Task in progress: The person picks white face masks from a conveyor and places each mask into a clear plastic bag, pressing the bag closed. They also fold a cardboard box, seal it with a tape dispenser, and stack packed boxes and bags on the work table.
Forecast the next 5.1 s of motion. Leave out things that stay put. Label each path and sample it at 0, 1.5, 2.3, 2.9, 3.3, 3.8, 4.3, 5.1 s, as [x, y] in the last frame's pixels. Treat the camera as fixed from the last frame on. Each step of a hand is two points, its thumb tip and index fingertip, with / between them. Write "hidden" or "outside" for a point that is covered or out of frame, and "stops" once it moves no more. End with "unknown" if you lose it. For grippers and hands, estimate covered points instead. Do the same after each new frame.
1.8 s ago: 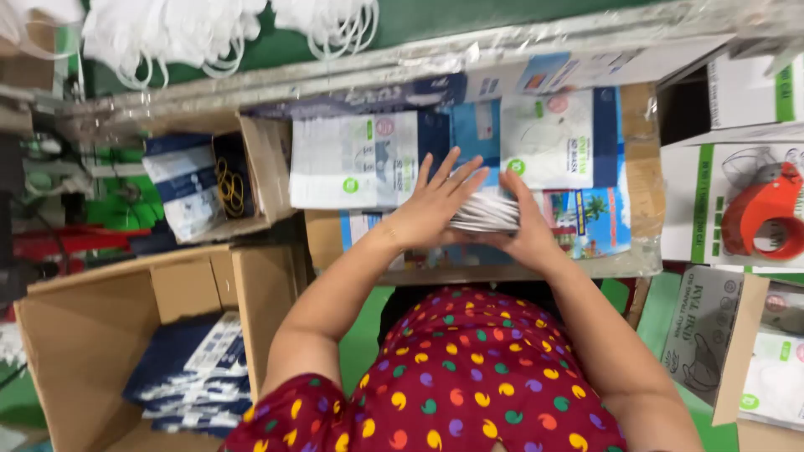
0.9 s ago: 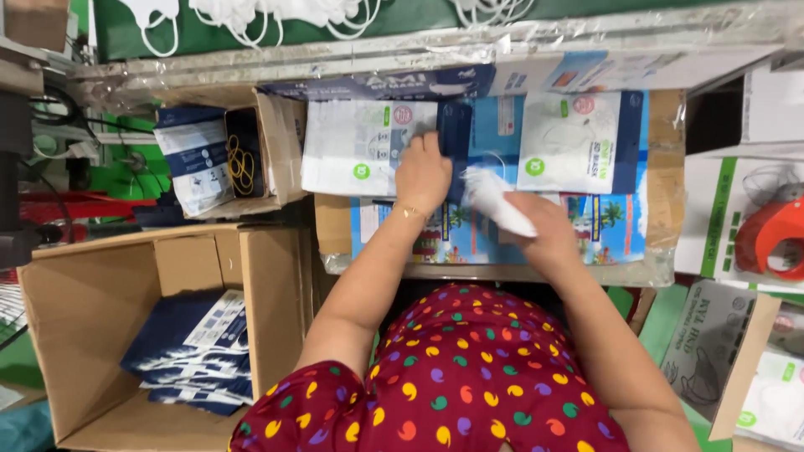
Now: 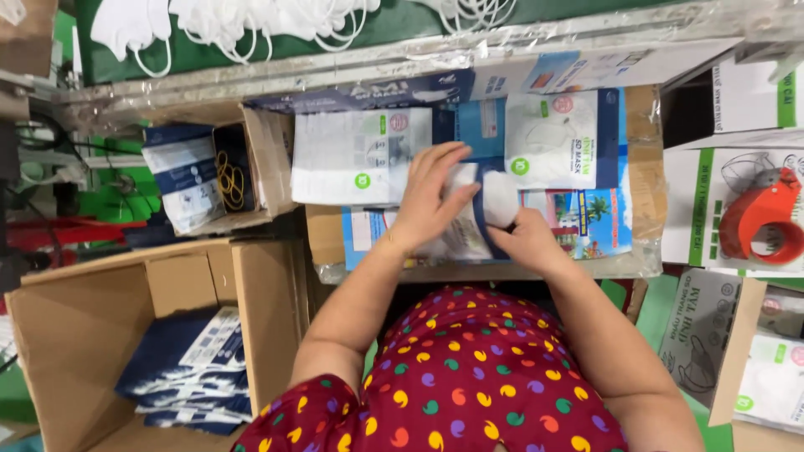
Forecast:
stack of white face masks: [472, 10] outside [502, 174] [532, 263] [493, 204] [481, 212] [520, 197] hidden
white and navy mask bag: [462, 220] [576, 144] stops
white and navy mask bag: [387, 156] [387, 156] [387, 156] [387, 156] [400, 146] [394, 148] [452, 158] [477, 243]
left hand: [472, 185]/[469, 164] [501, 1]/outside [461, 191]/[441, 130] [455, 163]/[460, 138] [447, 159]/[445, 138] [438, 149]/[434, 135] [475, 202]/[466, 199] [503, 212]/[495, 208]
right hand: [488, 228]/[483, 214] [540, 196]/[570, 162] [515, 201]/[521, 176] [543, 243]/[530, 229] [513, 228]/[503, 197] [507, 237]/[485, 215] [516, 190]/[523, 182] [497, 252]/[495, 244]

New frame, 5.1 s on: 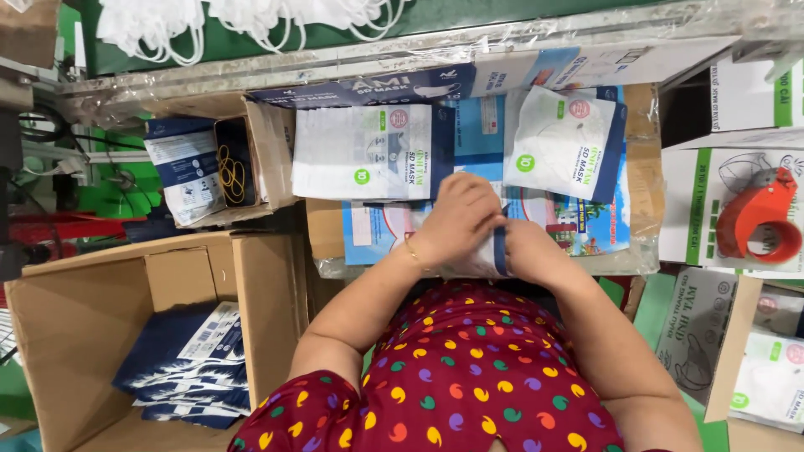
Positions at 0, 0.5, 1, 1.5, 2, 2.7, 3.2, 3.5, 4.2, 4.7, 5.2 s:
stack of white face masks: [352, 13] [352, 13] [352, 13] outside [497, 189] [494, 222] [526, 232] [483, 212] [510, 210] [473, 214] [474, 235]
white and navy mask bag: [475, 245] [466, 243] [585, 142] [598, 133] [561, 144] stops
white and navy mask bag: [387, 152] [387, 152] [387, 152] [387, 152] [387, 152] [387, 152] [401, 151] [403, 147] [453, 176] [441, 242] [447, 234]
left hand: [501, 214]/[493, 209] [487, 225]/[478, 217] [496, 70]/[482, 29] outside [428, 191]/[419, 137] [493, 221]/[515, 189] [442, 171]/[440, 156] [447, 169]/[444, 151] [466, 213]/[455, 213] [447, 199]/[447, 191] [465, 221]/[460, 213]
right hand: [495, 254]/[493, 246] [498, 228]/[492, 218] [609, 162]/[603, 160] [588, 186]/[633, 152] [517, 217]/[522, 193] [493, 232]/[497, 211] [536, 227]/[532, 219] [504, 240]/[483, 211] [504, 208]/[508, 196] [468, 243]/[466, 228] [480, 255]/[481, 251]

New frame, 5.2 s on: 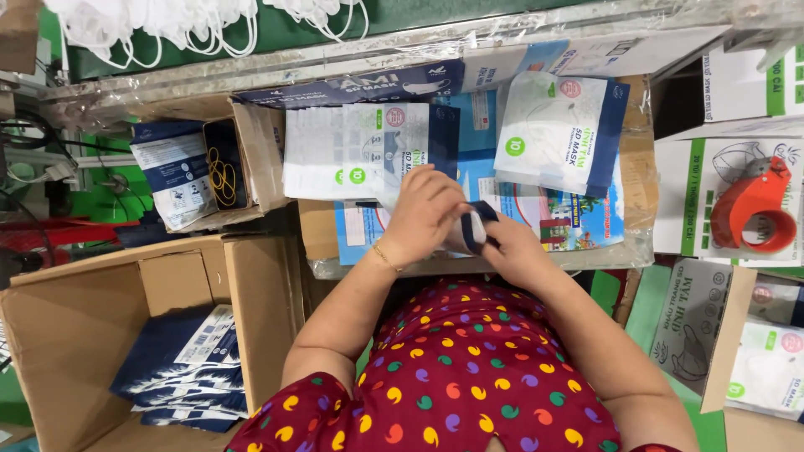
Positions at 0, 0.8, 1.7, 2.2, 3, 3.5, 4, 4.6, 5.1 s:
stack of white face masks: [314, 10] [314, 10] outside [464, 35] [497, 208] [530, 221] [494, 209] [528, 197] [469, 212]
white and navy mask bag: [450, 226] [463, 244] [577, 135] [569, 133] [576, 123] stops
white and navy mask bag: [389, 148] [389, 148] [389, 148] [389, 148] [389, 148] [389, 148] [417, 132] [463, 163] [442, 242]
left hand: [469, 213]/[464, 205] [476, 225]/[466, 218] outside [443, 63]/[447, 44] [476, 217]/[489, 172] [452, 167]/[462, 130] [458, 147]/[453, 133] [484, 210]/[476, 204] [438, 202]/[436, 200]
right hand: [483, 248]/[484, 243] [494, 228]/[488, 216] [603, 162]/[655, 126] [549, 176]/[570, 140] [484, 220]/[496, 188] [530, 216]/[527, 199] [516, 229]/[504, 207] [512, 196]/[520, 186] [472, 241]/[464, 226]

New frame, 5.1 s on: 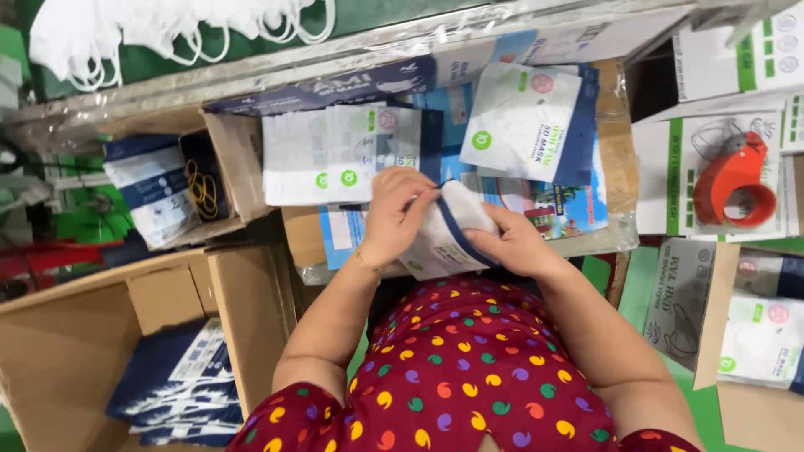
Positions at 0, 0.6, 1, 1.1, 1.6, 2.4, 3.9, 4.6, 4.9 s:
white and navy mask bag: [440, 239] [451, 245] [462, 247] [460, 245] [481, 150] [659, 247] outside stops
white and green cardboard box: [741, 320] [741, 320] [741, 320] [741, 320] [741, 320] [741, 320] outside outside outside
left hand: [436, 198]/[434, 196] [452, 222]/[449, 217] [445, 241]/[446, 231] [438, 233]/[438, 223] [461, 159]/[427, 134] [547, 283]/[576, 228] outside [784, 316]/outside [733, 330]/[799, 325]
right hand: [470, 237]/[462, 222] [471, 240]/[469, 205] [465, 243]/[459, 234] [473, 241]/[468, 233] [506, 162]/[532, 129] [637, 247]/[638, 242] outside [779, 367]/outside outside

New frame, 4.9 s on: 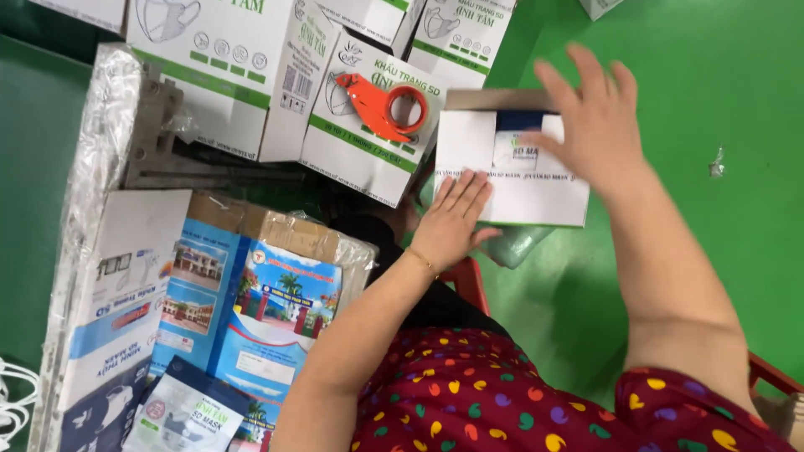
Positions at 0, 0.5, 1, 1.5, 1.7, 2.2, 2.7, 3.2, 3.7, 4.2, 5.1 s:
white and green cardboard box: [513, 166] [508, 169] [501, 173] [506, 175] [507, 183] [492, 192] [492, 192] [492, 192] [492, 192] [509, 187] [503, 188]
orange tape dispenser: [386, 107] [386, 107] [386, 107] [386, 100] [374, 75] [533, 160] [528, 175] [558, 191] [561, 195] [556, 196] [553, 198]
left hand: [486, 226]/[489, 185] [489, 235]/[489, 194] [484, 240]/[486, 179] [486, 236]/[476, 182] [488, 238]/[481, 182] [473, 206]/[466, 165] [459, 167]/[470, 172] [407, 158]/[414, 167] [390, 153]/[399, 158] [438, 164]/[442, 164] [474, 196]/[474, 160]
right hand: [526, 143]/[539, 71] [522, 149]/[529, 138] [490, 145]/[514, 121] [386, 139]/[358, 86] [386, 108]/[376, 53] [554, 163]/[538, 143] [544, 183]/[530, 156] [573, 193]/[564, 172] [577, 196]/[568, 174] [577, 200]/[568, 176] [576, 193]/[568, 173]

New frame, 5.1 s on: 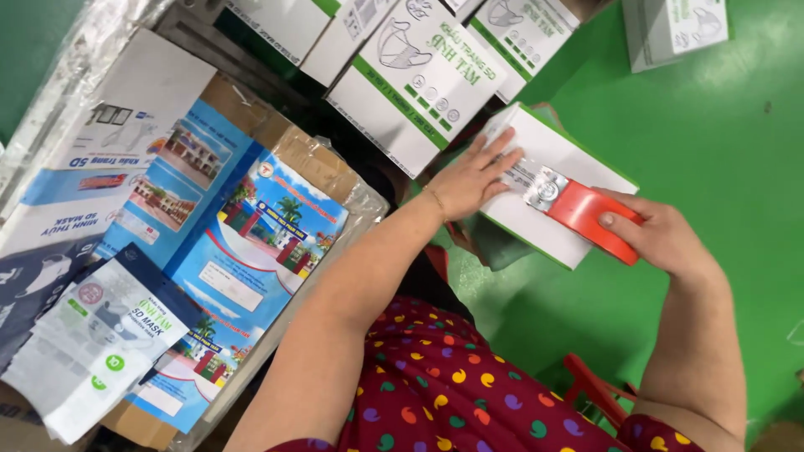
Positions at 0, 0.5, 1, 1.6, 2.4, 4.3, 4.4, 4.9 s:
white and green cardboard box: [546, 188] [565, 184] [557, 181] [546, 173] [619, 148] hidden hidden hidden
orange tape dispenser: [585, 215] [627, 255] [625, 224] [427, 44] [419, 59] stops
empty open cardboard box: hidden hidden hidden hidden hidden hidden [593, 146] [551, 194]
left hand: [506, 187]/[520, 152] [508, 182]/[495, 120] [508, 177]/[480, 143] [499, 180]/[464, 148] [570, 247]/[601, 198] [274, 52]/outside [371, 112]/[330, 34] [476, 246]/[495, 231]
right hand: [606, 218]/[602, 197] [635, 253]/[638, 248] [638, 222]/[644, 209] [436, 81]/[421, 46] [607, 212]/[578, 190] unknown

